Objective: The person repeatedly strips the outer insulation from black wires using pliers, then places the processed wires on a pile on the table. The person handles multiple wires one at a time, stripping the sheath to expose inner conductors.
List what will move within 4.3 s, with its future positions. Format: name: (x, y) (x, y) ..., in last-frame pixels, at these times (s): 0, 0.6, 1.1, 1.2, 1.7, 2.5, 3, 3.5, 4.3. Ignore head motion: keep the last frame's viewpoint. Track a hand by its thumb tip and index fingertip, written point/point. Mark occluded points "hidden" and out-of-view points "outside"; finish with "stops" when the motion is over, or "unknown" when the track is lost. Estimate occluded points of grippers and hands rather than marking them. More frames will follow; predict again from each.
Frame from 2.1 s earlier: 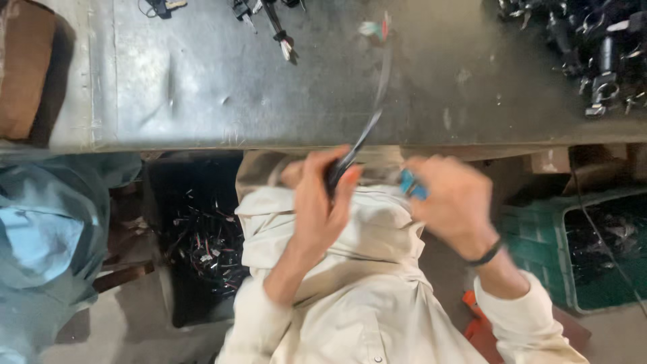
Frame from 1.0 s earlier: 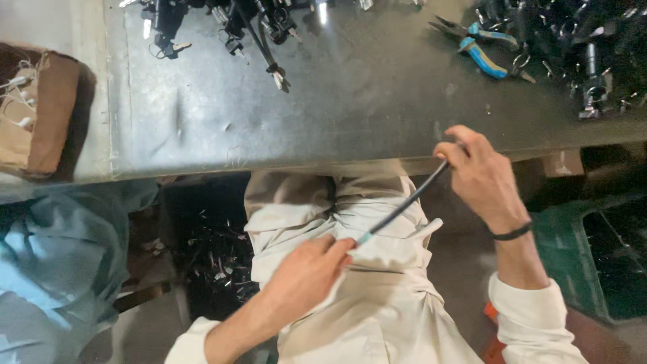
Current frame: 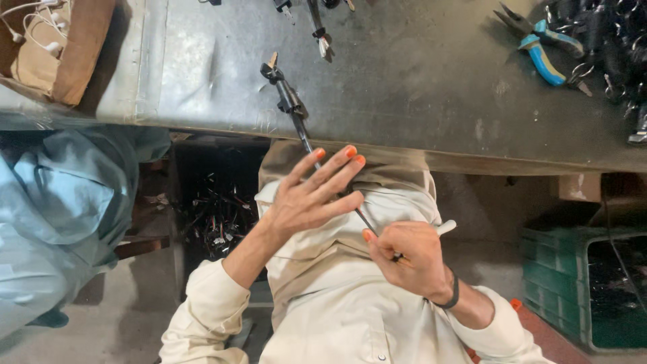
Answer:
blue and yellow pliers: (536, 39) (536, 39) (536, 39) (536, 39) (536, 39) (536, 39) (536, 39) (536, 39) (448, 175)
black wire with key switch: (308, 150) (322, 191) (394, 170) (419, 149) (423, 187) (428, 208) (434, 171) (464, 169) (397, 124)
left hand: (349, 193)/(346, 196) (304, 154)/(308, 155) (353, 165)/(337, 146) (374, 176)/(368, 148) (370, 210)/(379, 207) (385, 222)/(382, 206) (401, 193)/(397, 177) (411, 197)/(419, 168) (364, 180)/(351, 163)
right hand: (365, 238)/(391, 252) (369, 283)/(398, 302) (443, 226)/(458, 195) (404, 194)/(415, 155) (396, 209)/(396, 200) (408, 224)/(398, 209) (412, 200)/(403, 193) (419, 193)/(418, 187) (446, 191)/(447, 177)

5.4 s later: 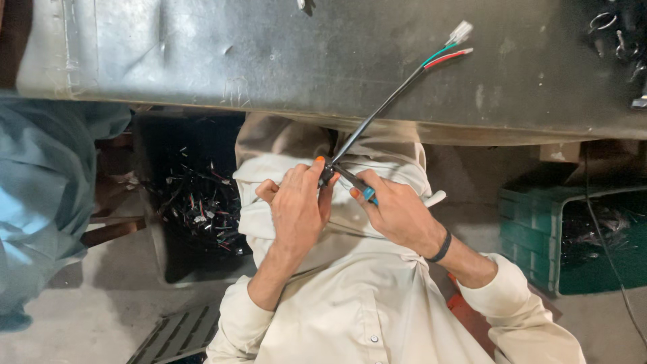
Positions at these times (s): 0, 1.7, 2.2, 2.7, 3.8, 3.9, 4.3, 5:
blue and yellow pliers: (359, 186) (453, 138) outside stops
black wire with key switch: (359, 131) (436, 64) (621, 14) stops
black wire with key switch: hidden hidden hidden outside (297, 114) (306, 149) (396, 165) (403, 215)
left hand: (332, 179)/(320, 160) (435, 105)/(420, 73) outside outside (345, 186)/(365, 169) (324, 151)/(338, 140) (348, 173)/(329, 140) (346, 222)/(345, 214)
right hand: (356, 196)/(361, 182) (438, 133)/(453, 104) (465, 58)/(495, 38) (468, 64)/(479, 64) (360, 220)/(373, 226) (377, 239)/(383, 241) (554, 207)/(576, 164) (377, 234)/(374, 215)

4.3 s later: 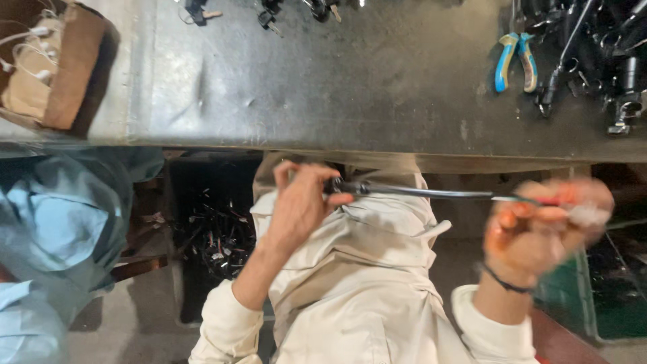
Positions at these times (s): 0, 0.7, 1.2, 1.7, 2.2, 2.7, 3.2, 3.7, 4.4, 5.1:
blue and yellow pliers: (517, 49) (517, 49) (517, 49) (517, 49) (519, 47) (446, 169) (368, 204) (361, 208) (382, 209) (433, 171)
black wire with key switch: (394, 190) (404, 235) (413, 243) (428, 212) (408, 173) (360, 153) (370, 179) (363, 161) (388, 195) (412, 114)
left hand: (353, 199)/(336, 171) (354, 244)/(353, 237) (368, 247)/(367, 229) (382, 226)/(387, 198) (364, 211)/(355, 185) (335, 194)/(325, 178) (338, 212)/(335, 198) (340, 204)/(327, 187) (351, 229)/(347, 210) (407, 158)/(401, 114)
right hand: (523, 213)/(538, 178) (380, 250)/(376, 232) (381, 251)/(373, 235) (395, 218)/(390, 214) (465, 102)/(485, 94) (442, 186)/(446, 176) (373, 211)/(370, 192) (362, 221)/(360, 201) (369, 215)/(368, 198) (422, 175)/(430, 156)

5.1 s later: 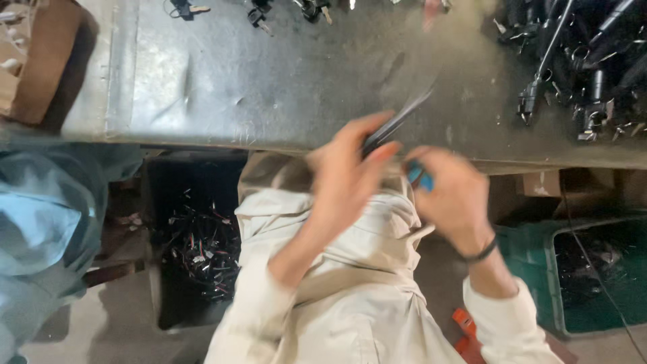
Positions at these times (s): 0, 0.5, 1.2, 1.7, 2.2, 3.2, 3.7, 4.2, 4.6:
blue and yellow pliers: (418, 174) (471, 62) stops
black wire with key switch: hidden hidden (389, 123) (282, 142) (294, 152) (386, 184) (400, 237) (393, 249) (369, 182)
left hand: (393, 160)/(388, 118) outside (374, 161)/(375, 156) (312, 180)/(320, 166) (342, 194)/(342, 191) (340, 220)/(343, 203) (336, 235)/(331, 220) (342, 242)/(333, 227) (353, 210)/(364, 193)
right hand: (407, 178)/(414, 159) (425, 111)/(454, 88) (406, 158)/(410, 146) (370, 212)/(365, 201) (353, 236)/(367, 244) (365, 200)/(359, 197) (371, 238)/(361, 228) (370, 250)/(356, 235) (367, 218)/(363, 215)

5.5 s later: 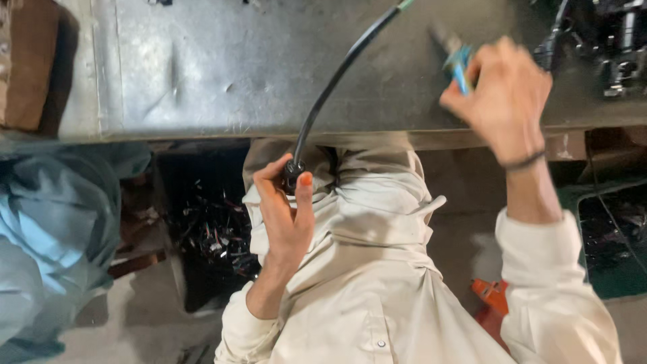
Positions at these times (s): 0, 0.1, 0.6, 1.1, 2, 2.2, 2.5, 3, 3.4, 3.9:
blue and yellow pliers: (458, 63) (422, 139) (356, 180) (352, 187) (367, 189) (368, 188) (361, 187) (487, 12) stops
black wire with key switch: (314, 111) (312, 116) (360, 160) (343, 144) (380, 185) (376, 177) (355, 141) hidden hidden hidden
black wire with key switch: hidden hidden hidden hidden hidden hidden hidden hidden outside (276, 14)
left hand: (309, 177)/(291, 159) (304, 175)/(288, 161) (327, 200)/(321, 185) (323, 186)/(307, 170) (342, 220)/(333, 199) (341, 219)/(332, 199) (335, 188)/(319, 172) outside outside (286, 62)/(288, 42)
right hand: (453, 93)/(473, 87) (424, 155)/(428, 143) (365, 187)/(361, 172) (349, 197)/(347, 176) (353, 189)/(360, 175) (355, 185)/(371, 183) (361, 197)/(362, 178) (438, 60)/(481, 15) (445, 62)/(470, 43) (453, 62)/(470, 50)

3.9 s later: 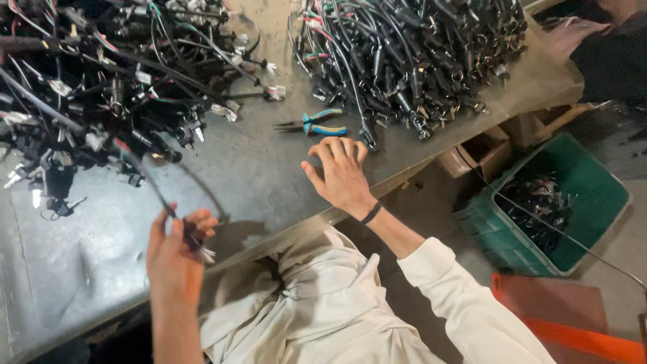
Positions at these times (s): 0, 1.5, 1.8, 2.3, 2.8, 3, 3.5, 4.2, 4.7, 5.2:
blue and yellow pliers: (310, 124) (310, 124) (310, 124) (310, 124) (310, 124) (310, 124) (310, 124) (310, 237) (290, 286) (286, 283)
black wire with key switch: (157, 192) (276, 257) (300, 256) (325, 293) (301, 260) (305, 265) (311, 255) (245, 235) (270, 255) (278, 263)
left hand: (177, 221)/(176, 205) (229, 278)/(204, 265) (283, 306)/(272, 293) (287, 324)/(276, 311) (282, 298)/(277, 285) (289, 293)/(301, 269) (286, 296)/(268, 271) (250, 284)/(228, 272) (257, 301)/(247, 290) (265, 307)/(254, 296)
right hand: (304, 168)/(311, 156) (349, 258)/(348, 221) (289, 266)/(290, 263) (295, 316)/(281, 307) (295, 299)/(287, 292) (306, 289)/(300, 285) (303, 267)/(294, 251) (324, 247)/(313, 243) (312, 303)/(293, 281) (290, 289)/(281, 273)

